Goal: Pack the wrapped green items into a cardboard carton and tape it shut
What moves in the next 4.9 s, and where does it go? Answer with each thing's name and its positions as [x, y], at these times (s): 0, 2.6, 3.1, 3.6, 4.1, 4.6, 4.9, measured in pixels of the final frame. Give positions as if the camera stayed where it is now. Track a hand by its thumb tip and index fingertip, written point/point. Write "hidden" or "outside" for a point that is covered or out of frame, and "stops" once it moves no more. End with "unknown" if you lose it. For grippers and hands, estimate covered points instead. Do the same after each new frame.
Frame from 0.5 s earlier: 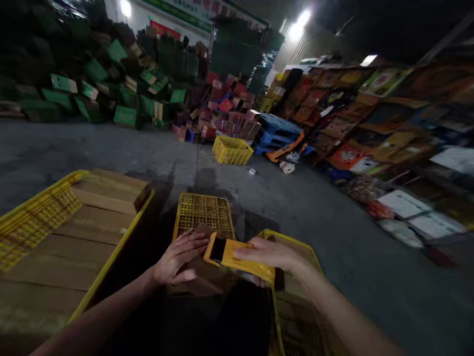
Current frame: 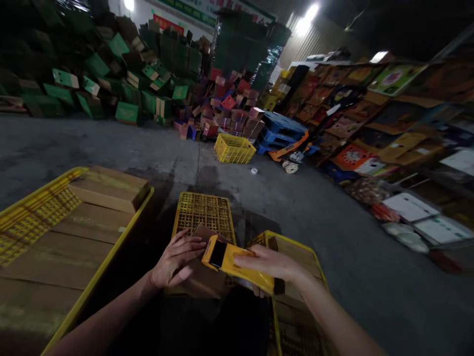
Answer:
brown cardboard carton: [199, 269] [208, 260] [209, 259] [210, 260] [200, 264] [206, 265] [197, 266]
yellow tape dispenser: [238, 264] hidden [275, 293] [261, 293] [247, 293] [259, 286] [234, 275]
left hand: [192, 269]/[206, 251] [214, 310]/[233, 263] [228, 303]/[243, 266] [229, 301]/[243, 262] [188, 242]/[195, 241] [184, 243]/[197, 250] [177, 248]/[189, 257]

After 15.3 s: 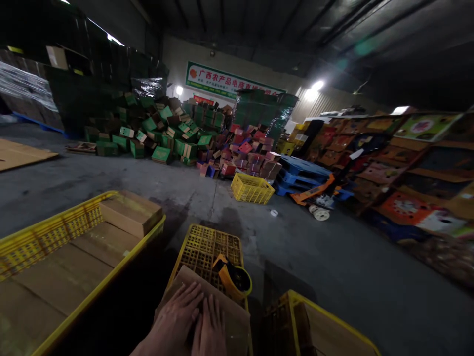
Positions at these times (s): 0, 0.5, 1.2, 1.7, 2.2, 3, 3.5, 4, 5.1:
left hand: [193, 311]/[205, 295] [184, 299]/[192, 280] [207, 320]/[210, 296] [184, 299]/[188, 277] outside/[204, 318] [162, 318]/[169, 291] [154, 305]/[165, 290] [182, 319]/[186, 292] [183, 328]/[191, 299]
right hand: [197, 317]/[197, 299] [214, 323]/[223, 305] [200, 323]/[201, 299] [222, 340]/[235, 316] unknown

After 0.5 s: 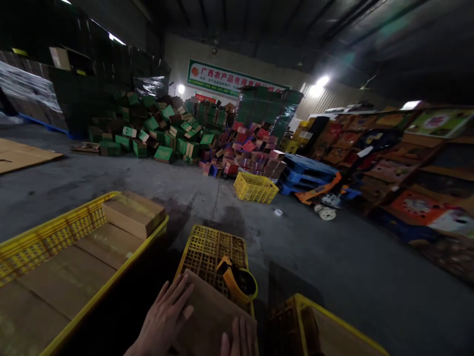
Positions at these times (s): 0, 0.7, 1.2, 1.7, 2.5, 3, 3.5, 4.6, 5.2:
brown cardboard carton: [211, 314] [209, 319] [210, 321] [208, 327] stops
left hand: [188, 305]/[197, 285] [213, 328]/[215, 302] [189, 305]/[192, 282] outside/[209, 326] [166, 325]/[173, 296] [157, 312]/[168, 295] [186, 328]/[190, 298] [188, 337]/[196, 306] [180, 318]/[188, 293]
right hand: [220, 330]/[229, 311] [205, 329]/[206, 304] [228, 349]/[242, 323] unknown

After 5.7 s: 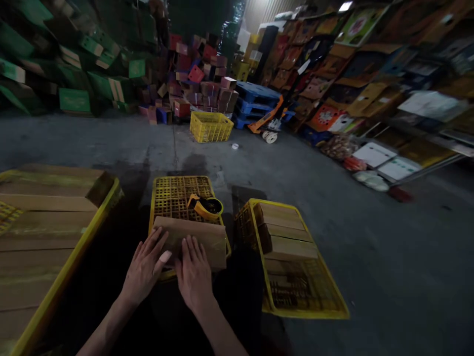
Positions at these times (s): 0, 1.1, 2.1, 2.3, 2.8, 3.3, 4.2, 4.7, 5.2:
left hand: [167, 252]/[168, 232] [200, 249]/[196, 228] [159, 238]/[156, 217] [170, 241]/[161, 218] [196, 256]/[190, 228] [184, 250]/[179, 226] [172, 245]/[169, 222] [174, 245]/[169, 221] [183, 249]/[172, 225]
right hand: [179, 260]/[183, 239] [210, 250]/[217, 233] [155, 243]/[153, 225] [172, 249]/[173, 231] [209, 254]/[210, 235] [210, 255]/[217, 234] [166, 251]/[165, 231] [178, 242]/[179, 224] [215, 250]/[222, 231]

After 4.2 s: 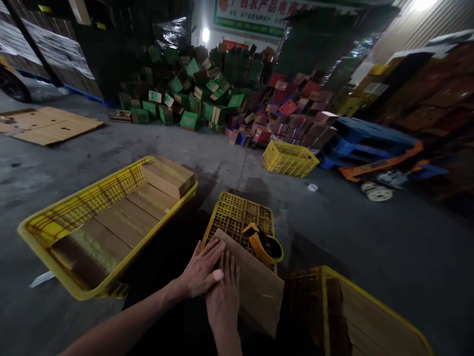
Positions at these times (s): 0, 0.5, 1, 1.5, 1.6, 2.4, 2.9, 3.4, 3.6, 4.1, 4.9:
left hand: [223, 272]/[227, 246] [225, 273]/[226, 245] [230, 283]/[228, 251] [257, 330]/[264, 290] [249, 316]/[256, 281] [236, 295]/[244, 268] [219, 281]/[222, 252] [228, 279]/[233, 255] [211, 267]/[211, 241] [222, 303]/[233, 277] [246, 327]/[256, 304]
right hand: [214, 273]/[219, 252] [227, 272]/[233, 253] [262, 310]/[277, 292] [268, 316]/[278, 299] [268, 317]/[277, 300] [216, 290]/[224, 266] [249, 310]/[265, 295] [257, 296]/[272, 282] [270, 322]/[288, 317] [236, 321]/[249, 297] [211, 270]/[219, 251]

